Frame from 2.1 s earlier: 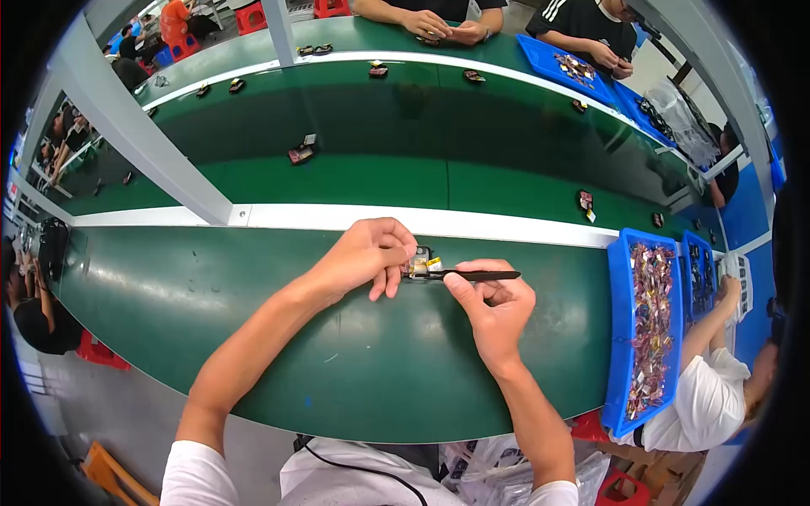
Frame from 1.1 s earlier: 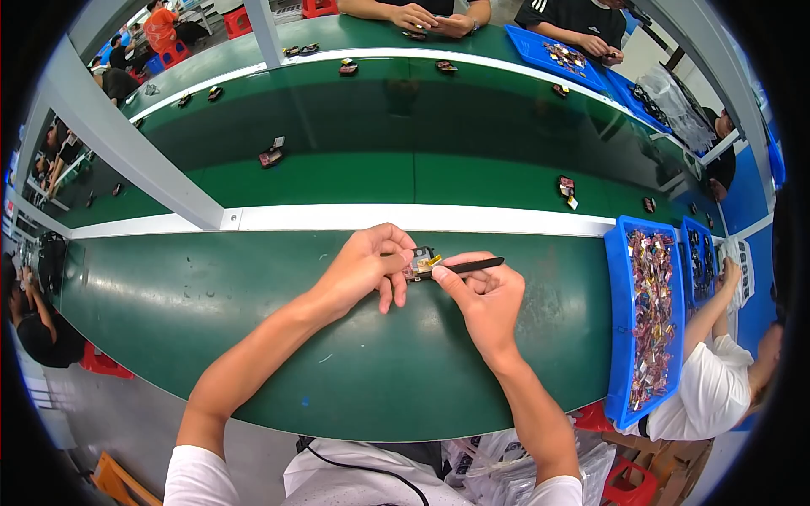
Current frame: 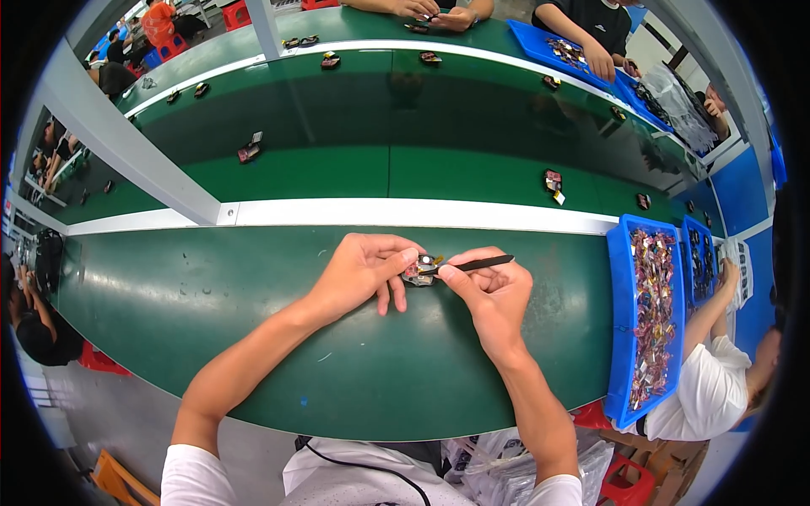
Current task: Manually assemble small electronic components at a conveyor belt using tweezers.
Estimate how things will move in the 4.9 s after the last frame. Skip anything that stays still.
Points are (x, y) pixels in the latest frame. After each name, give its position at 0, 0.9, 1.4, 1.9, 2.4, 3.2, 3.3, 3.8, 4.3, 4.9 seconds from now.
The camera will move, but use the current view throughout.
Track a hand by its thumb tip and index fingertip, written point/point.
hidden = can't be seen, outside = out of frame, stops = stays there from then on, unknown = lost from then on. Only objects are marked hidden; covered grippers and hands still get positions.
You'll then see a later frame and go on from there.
black tweezers: (473, 264) (459, 287) (453, 288) (451, 289) (446, 303) (436, 312) (445, 299) (434, 291) (434, 291) (465, 266)
small black electronic assembly with battery: (423, 269) (409, 261) (403, 265) (400, 262) (405, 266) (405, 265) (412, 259) (342, 104) (300, 148) (300, 148)
small black electronic assembly with battery: (553, 183) (553, 183) (553, 183) (553, 183) (553, 183) (553, 183) (553, 183) (553, 183) (467, 182) (411, 244)
left hand: (414, 252)/(423, 258) (403, 251)/(420, 247) (400, 251)/(419, 251) (397, 248)/(415, 250) (402, 255)/(418, 251) (406, 263)/(412, 253) (402, 253)/(409, 244) (344, 125)/(339, 106) (470, 167)/(468, 161) (403, 229)/(408, 230)
right hand: (446, 269)/(452, 260) (438, 280)/(446, 278) (430, 287)/(438, 282) (427, 286)/(436, 279) (421, 291)/(427, 292) (422, 291)/(415, 293) (419, 283)/(419, 285) (419, 280)/(427, 279) (421, 283)/(428, 283) (440, 272)/(448, 263)

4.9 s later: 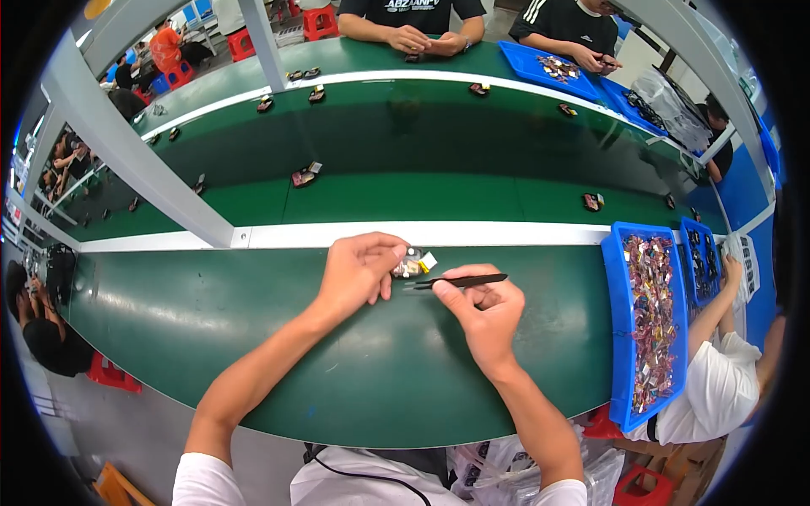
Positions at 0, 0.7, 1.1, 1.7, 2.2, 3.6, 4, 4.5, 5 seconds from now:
black tweezers: (461, 281) (455, 288) (456, 284) (460, 285) (456, 299) hidden (445, 309) (443, 316) (442, 303)
small black electronic assembly with battery: (409, 262) (405, 278) (409, 279) (412, 282) (409, 281) (409, 285) (409, 287) (414, 286) (408, 264)
left hand: (402, 249)/(407, 250) (401, 271)/(407, 269) (409, 277)/(413, 270) (405, 274)/(414, 271) (403, 272)/(417, 270) (398, 275)/(411, 270) (402, 275)/(412, 272) (409, 287)/(415, 273) (395, 253)/(398, 245)

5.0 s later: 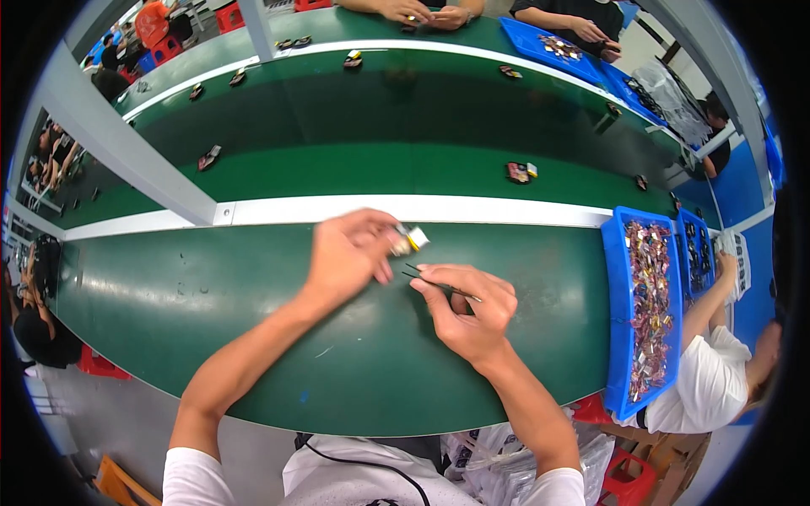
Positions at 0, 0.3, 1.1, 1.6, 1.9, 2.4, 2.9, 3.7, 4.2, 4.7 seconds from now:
black tweezers: (443, 285) (432, 283) (446, 273) (455, 267) (462, 258) (464, 262) (461, 260) (465, 261) (461, 276) (458, 278)
small black electronic assembly with battery: (404, 240) (312, 142) (281, 144) stops
small black electronic assembly with battery: (520, 172) (520, 172) (511, 168) (413, 230) (403, 248) (402, 247) (403, 251) (403, 255) stops
left hand: (390, 228)/(393, 220) (308, 133)/(306, 133) (487, 157)/(475, 160) (396, 221)/(396, 219) (399, 246)/(401, 240) (402, 247)/(405, 242) (406, 251)/(410, 243) stops

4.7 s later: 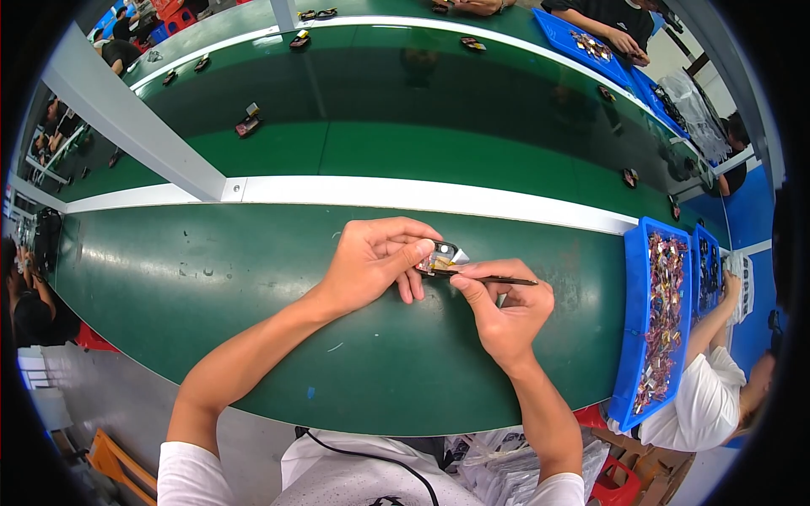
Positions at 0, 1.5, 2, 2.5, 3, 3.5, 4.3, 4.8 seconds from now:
black tweezers: (486, 278) (474, 298) (467, 298) (481, 276) (451, 290) (419, 298) (432, 297) (477, 267)
small black electronic assembly with battery: (440, 258) (439, 260) (438, 258) (435, 231) (352, 143) stops
small black electronic assembly with battery: (629, 177) (629, 177) (629, 177) (629, 177) (629, 177) (629, 177) (633, 179) (446, 268)
left hand: (426, 244)/(438, 241) (427, 244)/(436, 241) (434, 259)/(438, 245) (426, 221)/(427, 212) (378, 109)/(363, 98) (555, 139)/(547, 139) (534, 152)/(525, 154) (422, 238)/(422, 235)
right hand: (458, 274)/(466, 271) (449, 284)/(453, 283) (446, 283)/(448, 286) (458, 270)/(466, 270) (434, 277)/(442, 276) (411, 295)/(418, 293) (417, 290)/(424, 288) (451, 274)/(458, 264)

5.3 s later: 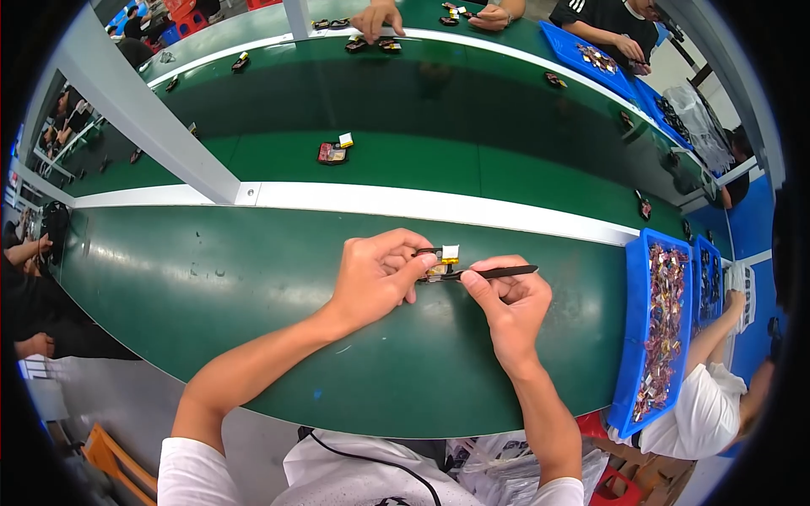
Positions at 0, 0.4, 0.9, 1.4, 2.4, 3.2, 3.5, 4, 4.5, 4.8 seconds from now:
black tweezers: (489, 272) (486, 275) (489, 270) (492, 273) (482, 292) (472, 297) (469, 304) (466, 307) (465, 305) (468, 300)
right hand: (467, 273)/(476, 267) (463, 276)/(472, 270) (470, 274)/(473, 265) (468, 276)/(474, 269) (454, 286)/(461, 284) (448, 290)/(456, 288) (445, 294)/(449, 295) (444, 294)/(447, 298) (442, 293)/(445, 296) (442, 290)/(449, 290)

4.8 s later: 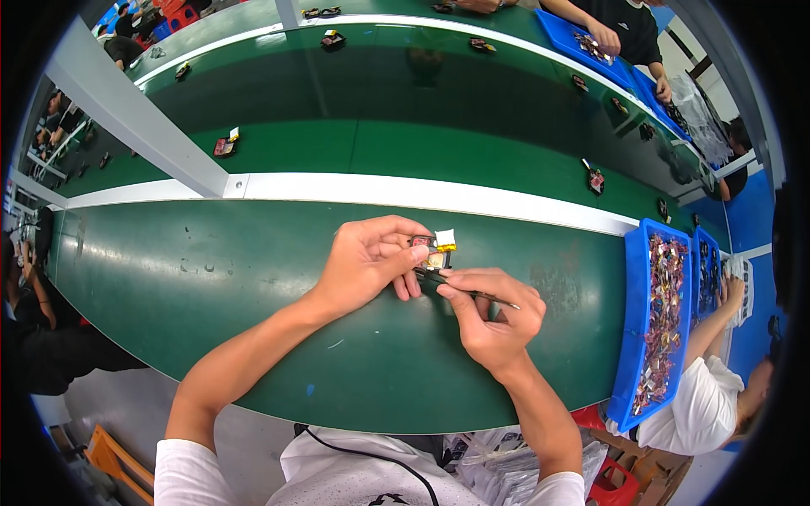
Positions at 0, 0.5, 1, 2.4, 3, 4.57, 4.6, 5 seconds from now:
black tweezers: (473, 292) (473, 297) (488, 285) (443, 278) (465, 273) (491, 257) (491, 257) (502, 252)
small black electronic assembly with battery: (432, 254) (433, 264) (419, 190) (302, 136) stops
small black electronic assembly with battery: (595, 180) (595, 180) (595, 180) (575, 172) (488, 197) (429, 255) (428, 255) (438, 255)
left hand: (422, 250)/(429, 240) (424, 261)/(431, 251) (414, 183)/(415, 181) (552, 169)/(537, 162) (447, 181)/(441, 181) (419, 247)/(432, 243) (419, 247)/(432, 242) (428, 244)/(441, 240)
right hand: (446, 282)/(454, 282) (445, 286)/(449, 288) (462, 278)/(474, 275) (430, 272)/(440, 272) (445, 272)/(456, 267) (468, 259)/(476, 253) (468, 259)/(476, 253) (477, 254)/(483, 245)

